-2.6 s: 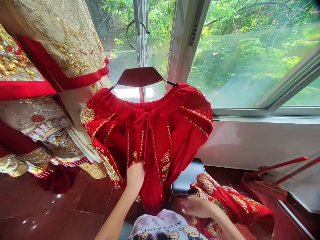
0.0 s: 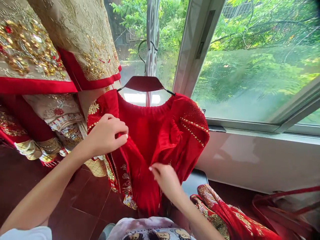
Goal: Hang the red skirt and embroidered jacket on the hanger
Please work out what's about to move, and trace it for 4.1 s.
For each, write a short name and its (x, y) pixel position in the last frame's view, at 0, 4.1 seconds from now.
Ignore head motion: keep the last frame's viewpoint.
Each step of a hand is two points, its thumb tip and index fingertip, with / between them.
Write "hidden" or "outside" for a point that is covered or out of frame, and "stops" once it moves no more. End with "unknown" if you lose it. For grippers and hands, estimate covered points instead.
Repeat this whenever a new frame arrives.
red skirt with gold embroidery: (147, 145) (150, 154)
left hand: (127, 131)/(122, 137) (124, 98)/(114, 107)
right hand: (153, 162)/(149, 168) (196, 98)/(191, 107)

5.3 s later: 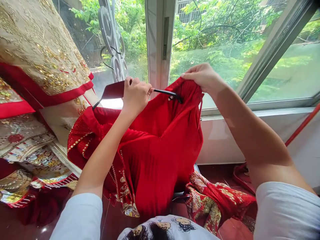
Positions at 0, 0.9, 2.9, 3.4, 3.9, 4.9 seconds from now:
red skirt with gold embroidery: (147, 147) (130, 148) (128, 149) (128, 146) (127, 150) (130, 145)
left hand: (151, 88)/(149, 94) (144, 93)/(144, 97) (88, 112)/(86, 101) (82, 102)/(90, 113) (67, 105)/(75, 112) (107, 157)/(106, 156)
right hand: (180, 76)/(181, 78) (161, 103)/(158, 100) (129, 93)/(132, 92) (150, 92)/(153, 105) unknown

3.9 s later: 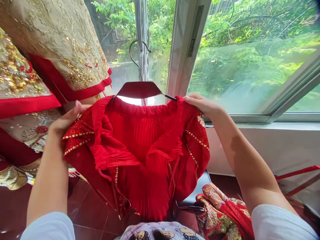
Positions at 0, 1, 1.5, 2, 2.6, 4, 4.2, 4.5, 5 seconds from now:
red skirt with gold embroidery: (143, 152) (148, 148) (150, 149) (145, 146) (142, 142) (148, 141) (147, 142) (147, 142) (149, 146)
left hand: (90, 100)/(95, 106) (123, 158)/(121, 156) (116, 165)/(113, 167) (113, 176)/(112, 177) (146, 177)/(148, 180) (150, 173)/(154, 176) (150, 171)/(153, 176) (149, 172)/(152, 173) (139, 149)/(135, 158)

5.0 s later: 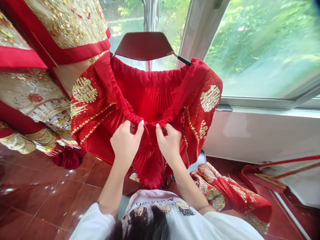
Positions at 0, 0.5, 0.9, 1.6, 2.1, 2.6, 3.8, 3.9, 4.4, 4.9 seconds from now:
red skirt with gold embroidery: (149, 121) (147, 126) (146, 121) (146, 119) (153, 119) (152, 116) (152, 118) (152, 118) (153, 117) (154, 116)
left hand: (138, 124)/(134, 133) (145, 111)/(139, 123) (148, 134)/(139, 128) (146, 137)/(138, 129) (142, 127)/(151, 119) (146, 119)/(153, 122) (151, 117)/(154, 117) (152, 118)/(154, 117) (158, 134)/(158, 123) (156, 126)/(152, 128)
right hand: (157, 125)/(161, 135) (147, 115)/(159, 124) (149, 119)/(163, 127) (149, 125)/(162, 135) (153, 126)/(163, 133) (154, 122)/(165, 133) (153, 136)/(153, 140) (154, 133)/(157, 139) (159, 129)/(161, 137) (162, 134)/(162, 131)

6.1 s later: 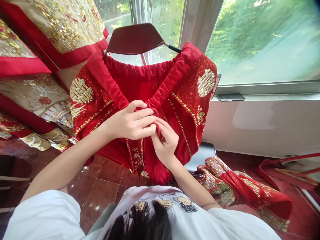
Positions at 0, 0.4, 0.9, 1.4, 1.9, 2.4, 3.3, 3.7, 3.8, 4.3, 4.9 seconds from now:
left hand: (152, 126)/(148, 130) (157, 126)/(150, 125) (141, 124)/(142, 128) (145, 126)/(147, 131) (146, 125)/(145, 129) (143, 120)/(146, 124) (155, 157)/(159, 150) (139, 146)/(143, 142) (138, 142)/(140, 137) (140, 143)/(146, 145) (145, 131)/(135, 131)
right hand: (153, 129)/(148, 124) (155, 128)/(153, 126) (152, 132)/(150, 134) (154, 132)/(154, 128) (151, 125)/(151, 124) (153, 129)/(147, 126) (147, 138)/(145, 145) (148, 138)/(149, 141) (147, 139)/(149, 142) (151, 139)/(151, 143) (149, 142)/(149, 147)

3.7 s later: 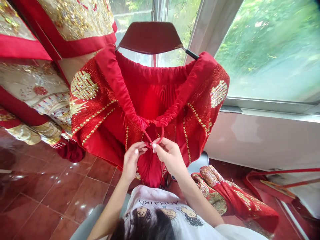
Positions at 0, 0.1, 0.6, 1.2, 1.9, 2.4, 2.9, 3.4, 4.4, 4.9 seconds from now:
left hand: (139, 150)/(144, 146) (140, 146)/(142, 141) (142, 149)/(149, 150) (149, 136)/(138, 135) (145, 137)/(144, 136) (147, 138)/(140, 135) (135, 146)/(129, 148) unknown
right hand: (151, 143)/(151, 146) (150, 144)/(151, 148) (154, 144)/(153, 149) (151, 147)/(151, 153) (149, 147)/(149, 153) (149, 148)/(149, 152) (152, 145)/(148, 145) (193, 122)/(188, 122) (180, 99)/(179, 111) (189, 81)/(180, 93)

